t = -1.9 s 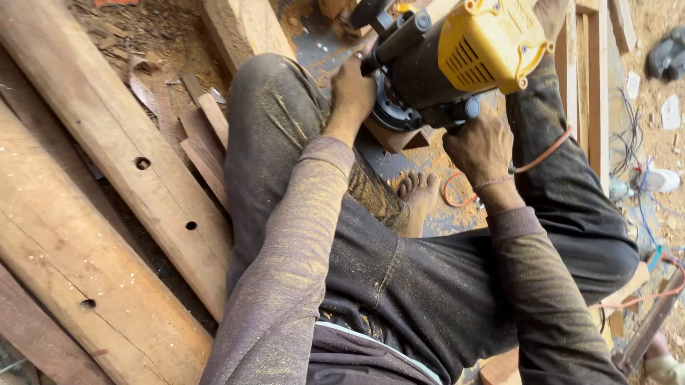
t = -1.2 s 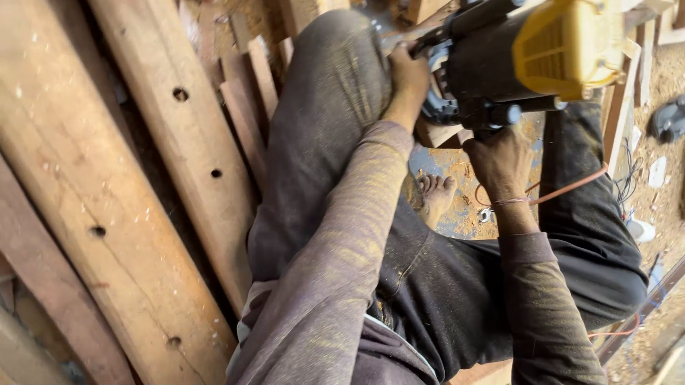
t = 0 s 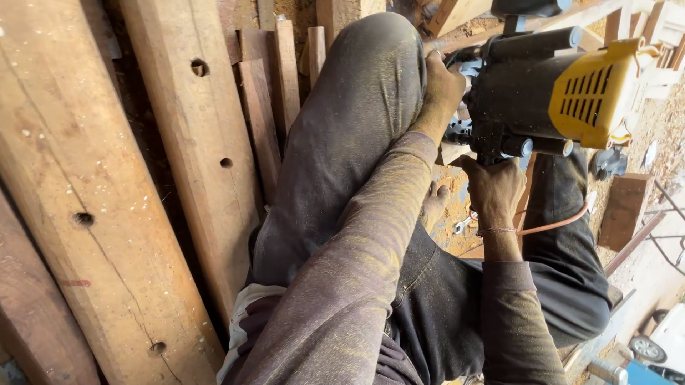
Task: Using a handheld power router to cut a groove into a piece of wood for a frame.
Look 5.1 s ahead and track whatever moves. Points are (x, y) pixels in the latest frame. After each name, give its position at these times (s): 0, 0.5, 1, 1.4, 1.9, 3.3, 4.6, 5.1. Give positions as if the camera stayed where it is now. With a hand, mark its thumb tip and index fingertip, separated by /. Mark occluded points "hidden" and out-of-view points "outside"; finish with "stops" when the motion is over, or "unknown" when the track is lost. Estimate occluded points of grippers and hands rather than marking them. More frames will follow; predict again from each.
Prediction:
yellow and black power router: (541, 94) (532, 107) (509, 134) (498, 153) (489, 152) (525, 114) (508, 119) (470, 97)
left hand: (457, 66)/(446, 57) (448, 81)/(435, 72) (437, 114)/(436, 94) (442, 131)/(444, 120) (425, 137)/(431, 128) (438, 95)/(432, 86) (435, 104)/(424, 100) (408, 100)/(402, 95)
right hand: (462, 160)/(474, 170) (480, 174)/(488, 183) (482, 194)/(492, 183) (481, 205)/(504, 197) (488, 213)/(510, 198) (460, 183)/(474, 184) (443, 169)/(464, 168) (450, 170)/(476, 178)

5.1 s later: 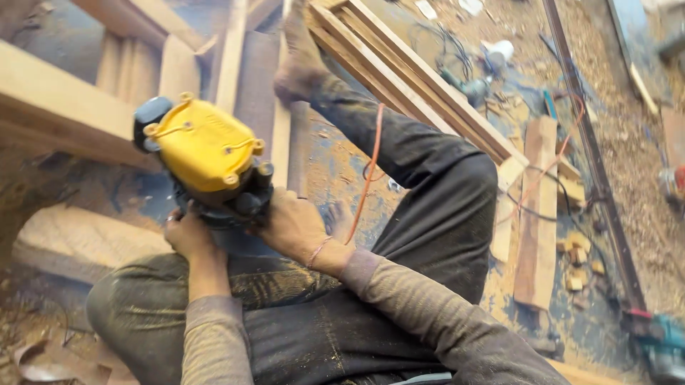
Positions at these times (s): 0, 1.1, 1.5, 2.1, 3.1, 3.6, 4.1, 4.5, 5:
yellow and black power router: (211, 160) (205, 125) (219, 122) (219, 137) (216, 137) (221, 141) (215, 138) (223, 137) (227, 140)
left hand: (196, 202)/(191, 201) (170, 163)/(159, 159) (188, 164)/(176, 163) (202, 189)/(167, 182) (207, 186)/(173, 181) (208, 193)/(177, 189) (203, 193)/(182, 186) (199, 188)/(176, 174) (180, 177)/(183, 177)
right hand: (247, 230)/(276, 202) (218, 216)/(236, 185) (232, 210)/(254, 177) (231, 218)/(251, 182) (233, 213)/(246, 184) (241, 210)/(256, 186) (231, 216)/(245, 185) (230, 212)/(259, 181) (225, 215)/(264, 189)

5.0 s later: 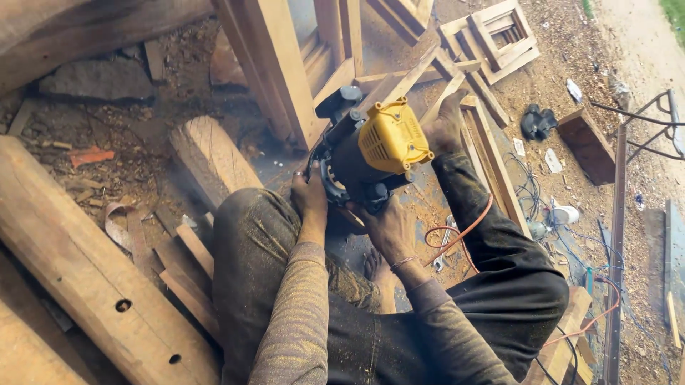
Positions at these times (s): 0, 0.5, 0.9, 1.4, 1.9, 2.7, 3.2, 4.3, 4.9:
yellow and black power router: (369, 152) (376, 153) (371, 162) (365, 164) (371, 164) (398, 150) (387, 148) (388, 144) (395, 143)
left hand: (314, 163)/(312, 164) (319, 178)/(318, 172) (336, 208)/(328, 177) (334, 212)/(317, 180) (333, 209)/(321, 184) (366, 196)/(332, 171) (380, 215)/(366, 206) (377, 206)/(355, 199) (379, 211)/(356, 203)
right hand: (349, 206)/(379, 201) (369, 207)/(398, 209) (373, 213)/(398, 208) (371, 219)/(396, 214) (372, 217)/(400, 212) (368, 201)/(391, 195) (358, 198)/(382, 205) (355, 190)/(381, 195) (361, 186)/(392, 192)

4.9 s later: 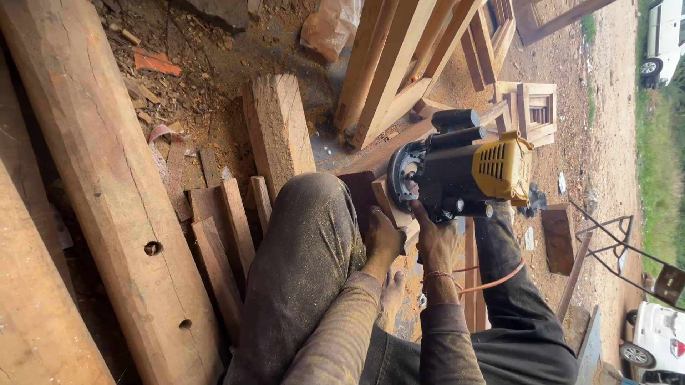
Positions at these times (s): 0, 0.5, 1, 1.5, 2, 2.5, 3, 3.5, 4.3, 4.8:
left hand: (406, 229)/(383, 212) (400, 213)/(373, 172) (405, 212)/(376, 172) (405, 213)/(377, 173) (403, 213)/(374, 175) (401, 221)/(370, 182) (400, 221)/(369, 183) (402, 222)/(369, 186) (400, 224)/(369, 185) (397, 228)/(373, 184)
right hand: (413, 201)/(431, 216) (411, 201)/(413, 223) (417, 196)/(421, 214) (419, 195)/(428, 210) (424, 191)/(434, 212) (426, 194)/(435, 217) (426, 193)/(437, 215) (425, 200)/(428, 217) (422, 204)/(432, 225) (409, 216)/(416, 230)

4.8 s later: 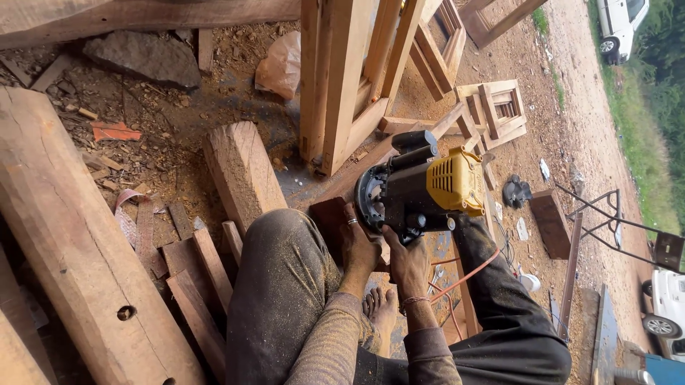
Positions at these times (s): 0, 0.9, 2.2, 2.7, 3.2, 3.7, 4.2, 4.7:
yellow and black power router: (423, 189) (417, 186) (413, 201) (414, 199) (424, 195) (428, 192) (433, 189) (437, 187)
left hand: (378, 241)/(347, 203) (376, 222)/(347, 198) (367, 215)/(349, 212) (373, 216)/(347, 219) (370, 231)/(353, 200) (370, 239)/(356, 209) (370, 237)/(359, 212) (381, 229)/(357, 204)
right hand: (384, 229)/(396, 240) (386, 232)/(405, 239) (406, 248)/(422, 252) (402, 247)/(416, 254) (403, 243)/(421, 248) (401, 237)/(420, 250) (410, 233)/(427, 238) (410, 229)/(425, 232)

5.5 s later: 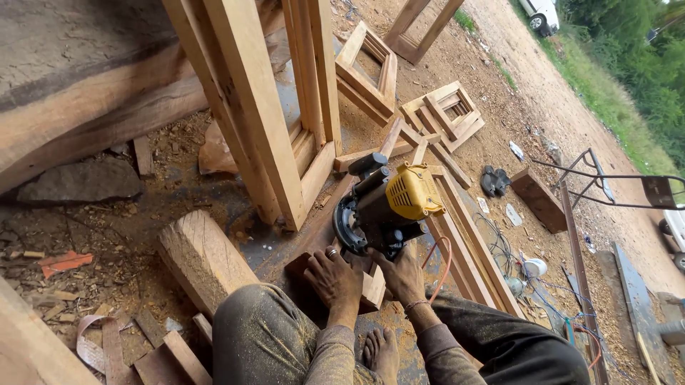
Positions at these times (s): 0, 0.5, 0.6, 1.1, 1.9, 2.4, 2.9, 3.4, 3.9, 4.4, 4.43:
left hand: (356, 260)/(327, 253) (372, 280)/(370, 270) (374, 288)/(369, 279) (381, 273)/(375, 254) (382, 281)/(378, 267) (377, 279)/(378, 260) (371, 279)/(374, 266) (386, 278)/(380, 254) (384, 283)/(374, 274) (377, 284)/(371, 283) (377, 283)/(372, 282)
right hand: (370, 253)/(395, 258) (366, 243)/(388, 247) (365, 246)/(384, 254) (368, 238)/(380, 254) (365, 238)/(377, 250) (360, 240)/(368, 258) (363, 239)/(376, 258) (368, 233)/(387, 254) (364, 232)/(379, 257) (367, 233)/(382, 242) (367, 233)/(382, 241)

